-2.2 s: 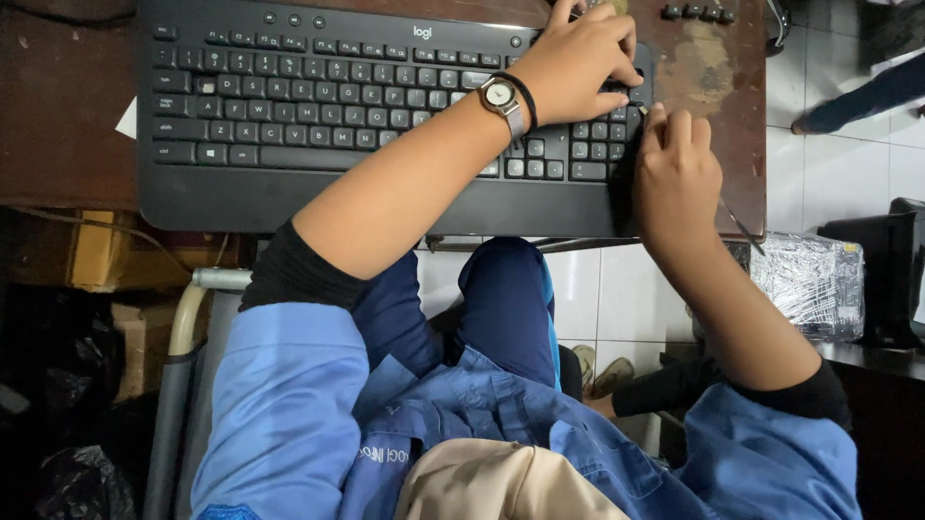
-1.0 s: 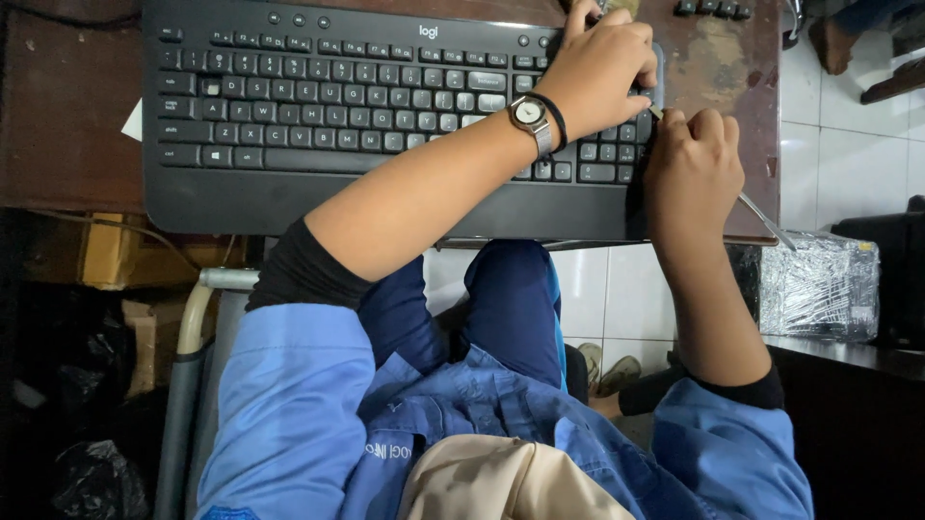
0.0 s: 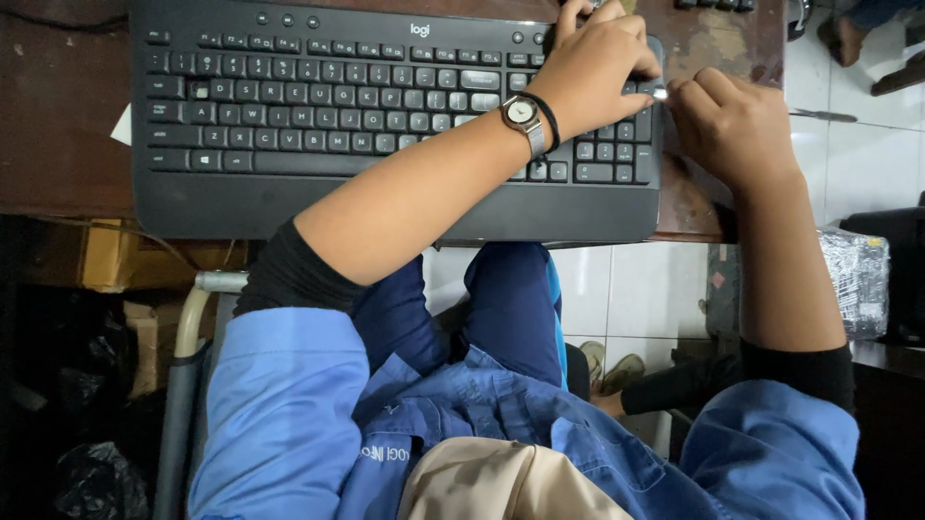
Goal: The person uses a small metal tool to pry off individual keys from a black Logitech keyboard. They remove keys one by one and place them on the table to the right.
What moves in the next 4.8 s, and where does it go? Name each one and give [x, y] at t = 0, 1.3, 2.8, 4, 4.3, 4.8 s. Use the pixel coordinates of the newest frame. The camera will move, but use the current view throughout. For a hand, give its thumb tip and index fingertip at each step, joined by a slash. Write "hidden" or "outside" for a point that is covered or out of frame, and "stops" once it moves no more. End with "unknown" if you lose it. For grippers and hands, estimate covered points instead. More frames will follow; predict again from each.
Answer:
thin metal prying tool: [795, 113] [793, 8] [801, 114] [798, 114] [782, 120] [860, 106]
small black keycap: [645, 87] [745, 32] stops
small black keycap: hidden hidden [633, 91] [648, 76] [649, 75] [730, 31]
left hand: [649, 94]/[642, 92] [652, 66]/[677, 17] [635, 108]/[652, 77] [648, 72]/[669, 55] [649, 80]/[682, 24] [650, 63]/[674, 23]
right hand: [680, 86]/[689, 104] [746, 51]/[755, 20] [667, 100]/[674, 90] [654, 77]/[671, 66] [648, 87]/[670, 72] [736, 48]/[759, 24]

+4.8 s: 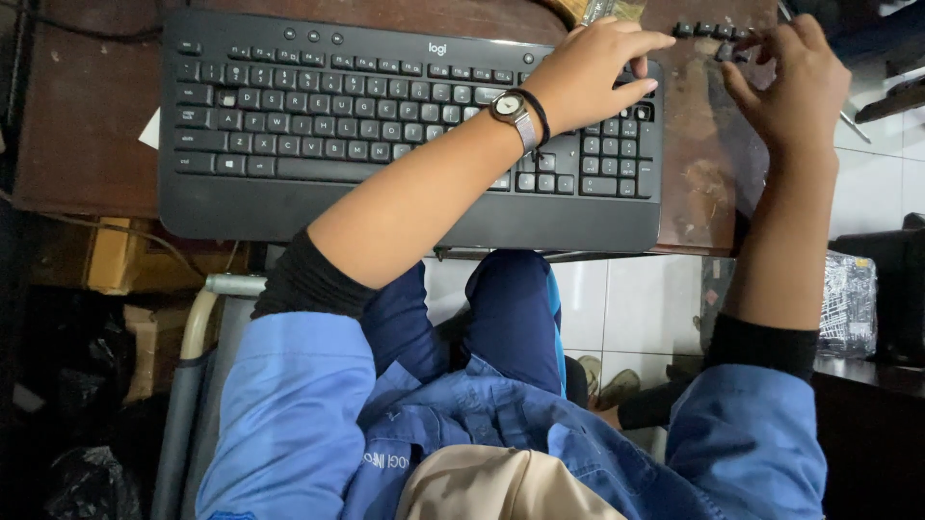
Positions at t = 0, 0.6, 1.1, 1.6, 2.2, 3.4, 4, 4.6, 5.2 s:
thin metal prying tool: [848, 124] [854, 120] [773, 138] [767, 112] [760, 107] [757, 119] [782, 110] [766, 116] [759, 123]
left hand: [651, 79]/[674, 43] [645, 76]/[662, 57] [598, 74]/[610, 100] [609, 111]/[610, 103] [618, 116]/[606, 106] [614, 111]/[606, 100] [605, 102]/[606, 95] [610, 125]/[606, 101] [610, 124]/[610, 104]
right hand: [731, 69]/[752, 47] [752, 47]/[763, 21] [643, 113]/[654, 73] [634, 116]/[653, 106] [630, 108]/[667, 110] [628, 108]/[666, 115] [662, 87]/[672, 88] [635, 110]/[649, 105] [628, 112]/[658, 118]

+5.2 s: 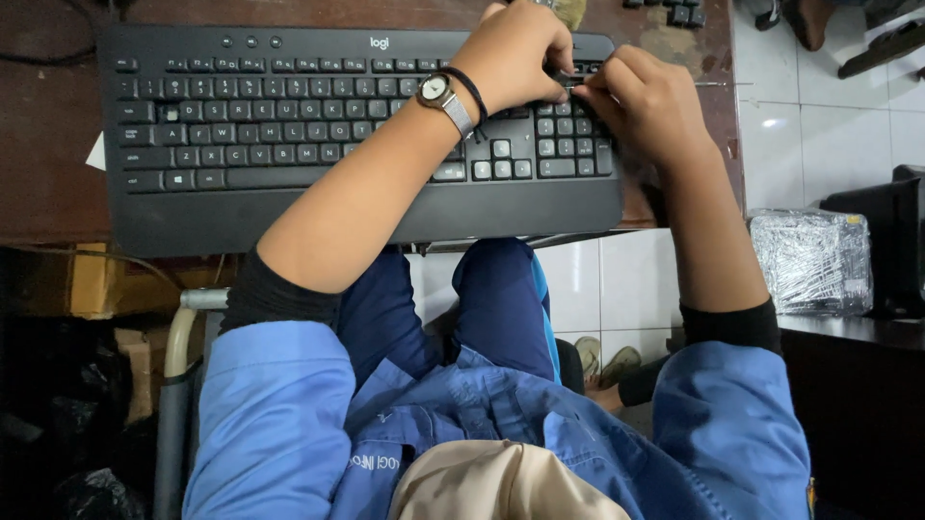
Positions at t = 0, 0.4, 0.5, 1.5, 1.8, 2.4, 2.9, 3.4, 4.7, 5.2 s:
thin metal prying tool: [708, 84] [734, 81] [730, 84] [732, 74] hidden hidden hidden hidden [719, 81] [715, 75]
small black keycap: [562, 78] [564, 45] [574, 43] [605, 54] [601, 54] [643, 22] outside [691, 3] hidden hidden
left hand: [566, 100]/[563, 79] [567, 58]/[598, 15] [565, 48]/[607, 12] [600, 57]/outside [593, 57]/[616, 3] [588, 67]/[605, 35] [569, 40]/[567, 44] [571, 34]/[572, 42] [560, 76]/[566, 82] [566, 87]/[564, 78]
right hand: [580, 86]/[609, 89] [600, 57]/[627, 49] [605, 51]/[614, 36] [601, 64]/[610, 36] [625, 51]/[643, 36] unknown

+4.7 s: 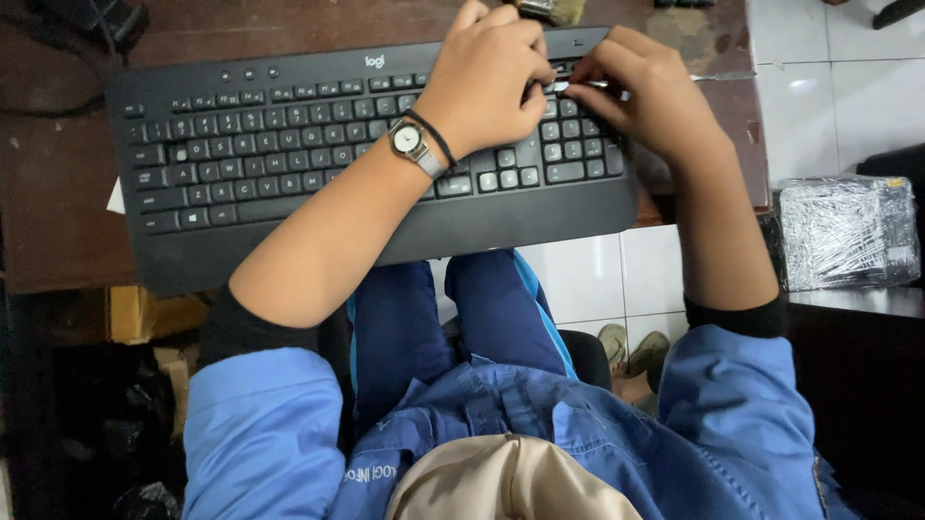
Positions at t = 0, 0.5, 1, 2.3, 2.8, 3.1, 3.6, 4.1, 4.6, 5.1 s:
thin metal prying tool: [708, 77] [704, 69] [702, 42] hidden hidden hidden [797, 62] [772, 42] [763, 31] [781, 85]
small black keycap: hidden hidden [544, 84] outside [633, 5] outside outside stops
left hand: [541, 82]/[549, 87] [550, 91]/[547, 82] [553, 94]/[549, 76] outside [543, 8]/outside [551, 24]/outside [612, 150]/[607, 69] [604, 164]/[601, 89] [610, 163]/[603, 85] [611, 143]/[610, 112]
right hand: [572, 84]/[586, 79] [571, 84]/[585, 70] [564, 79]/[595, 73] outside [636, 16]/outside outside [644, 72]/[645, 17] [630, 70]/[607, 15] [657, 89]/[638, 71] [656, 102]/[650, 98]

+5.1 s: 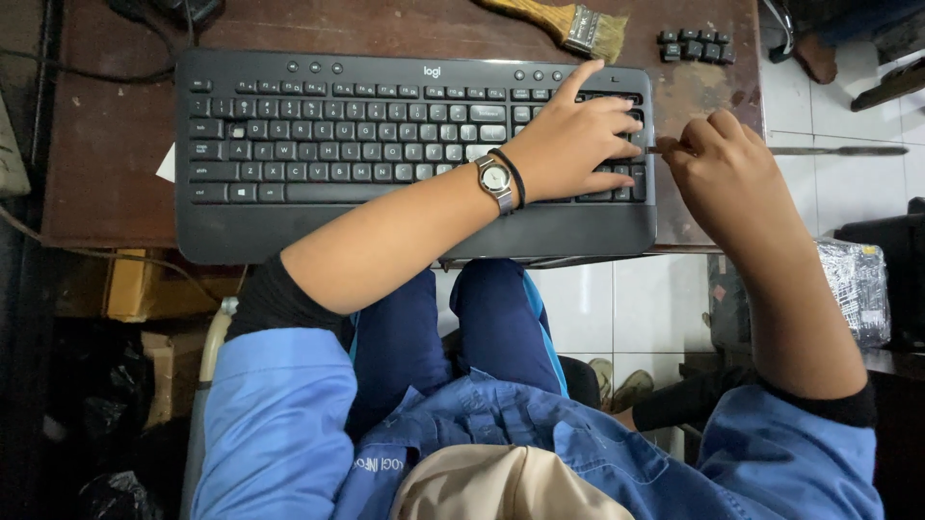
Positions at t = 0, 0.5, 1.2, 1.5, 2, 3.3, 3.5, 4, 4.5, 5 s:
thin metal prying tool: [792, 150] [773, 160] hidden hidden hidden [786, 201] [781, 190] [773, 142] [769, 152] [791, 152]
long black keycap: [637, 139] [643, 135] [648, 132] [656, 111] [702, 105] [724, 79] stops
left hand: [635, 184]/[635, 156] [629, 177]/[639, 151] [647, 164]/[660, 114] [662, 137]/[697, 41] [661, 149]/[700, 50] [628, 121]/[632, 130] [630, 125]/[629, 138] [631, 142]/[627, 134] [633, 148]/[628, 130] [636, 139]/[628, 125]
right hand: [678, 153]/[672, 148] [672, 161]/[669, 151] [679, 154]/[682, 157] [693, 122]/[703, 121] [703, 109]/[721, 113] [679, 150]/[672, 127] [659, 157]/[670, 141] [645, 149]/[665, 136] [645, 140]/[676, 146] [658, 129]/[691, 124]

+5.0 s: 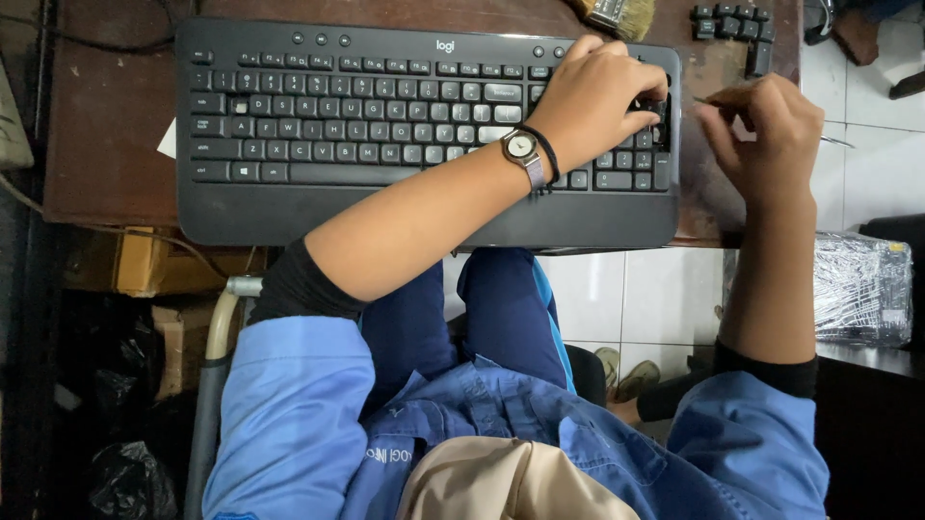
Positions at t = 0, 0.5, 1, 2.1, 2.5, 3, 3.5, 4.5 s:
thin metal prying tool: [830, 139] [822, 147] [880, 132] [708, 105] [773, 137] [814, 116] [853, 96] [659, 133]
small black keycap: [646, 104] [663, 101] [755, 57] [745, 41] stops
left hand: [659, 122]/[652, 107] [666, 104]/[700, 52] [667, 93]/[698, 47] [641, 117]/[633, 115] [644, 139]/[640, 120] [652, 137]/[636, 125] [639, 126]/[623, 123] [651, 136]/[644, 118]
right hand: [684, 112]/[721, 107] [663, 97]/[678, 90] [757, 71]/[771, 43] [720, 113]/[710, 82] [902, 125]/[883, 98] [768, 44]/[782, 54] [684, 112]/[707, 110] [674, 128]/[712, 142]

